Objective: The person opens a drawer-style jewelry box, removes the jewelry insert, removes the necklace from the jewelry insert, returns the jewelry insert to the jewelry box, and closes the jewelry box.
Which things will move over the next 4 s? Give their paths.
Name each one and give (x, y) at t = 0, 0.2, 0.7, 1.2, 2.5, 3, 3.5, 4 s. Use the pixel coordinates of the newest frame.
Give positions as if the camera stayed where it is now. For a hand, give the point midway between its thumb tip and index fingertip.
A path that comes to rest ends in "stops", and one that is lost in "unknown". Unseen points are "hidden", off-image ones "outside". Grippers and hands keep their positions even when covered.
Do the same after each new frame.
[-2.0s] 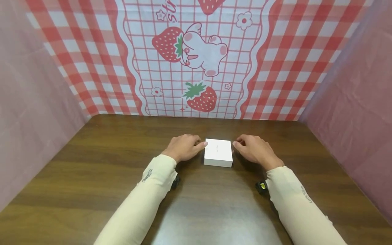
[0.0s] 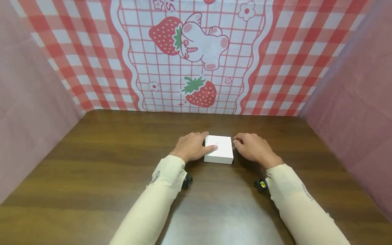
right hand: (236, 141) (237, 140) (236, 147) (239, 150) (243, 149) stops

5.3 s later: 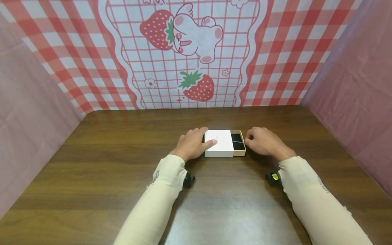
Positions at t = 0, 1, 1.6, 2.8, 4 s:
right hand: (249, 141) (253, 142) (253, 141) (258, 141) (262, 139)

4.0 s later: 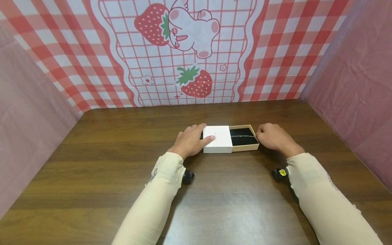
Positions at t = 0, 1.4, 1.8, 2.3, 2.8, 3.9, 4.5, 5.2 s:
right hand: (260, 134) (262, 133) (259, 127) (256, 125) (252, 129) (246, 133) (244, 134) (245, 136)

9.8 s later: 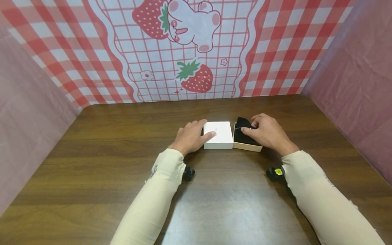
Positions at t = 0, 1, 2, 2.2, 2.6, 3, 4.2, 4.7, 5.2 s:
black square jewelry insert: (245, 131) (245, 128) (244, 127) (243, 126) (241, 126) (240, 127) (236, 128) stops
thin silver necklace: (241, 128) (240, 123) (239, 121) (239, 121) (237, 121) (236, 123) (232, 123) stops
right hand: (249, 129) (249, 125) (248, 124) (248, 124) (246, 124) (245, 124) (241, 124) stops

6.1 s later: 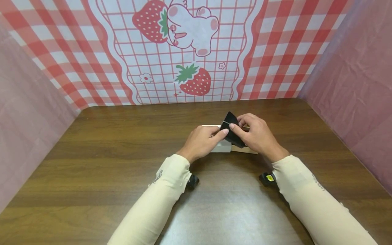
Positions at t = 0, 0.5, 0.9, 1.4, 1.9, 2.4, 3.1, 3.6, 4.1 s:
black square jewelry insert: (232, 129) (228, 129) (225, 128) (224, 124) (222, 122) (222, 120) (220, 125) (219, 130) (217, 136)
left hand: (230, 133) (227, 131) (225, 129) (222, 126) (220, 124) (219, 123) (216, 124) (215, 126) (214, 129)
right hand: (237, 127) (235, 128) (235, 127) (238, 128) (237, 129) (239, 130) (241, 125) (240, 124) (242, 118)

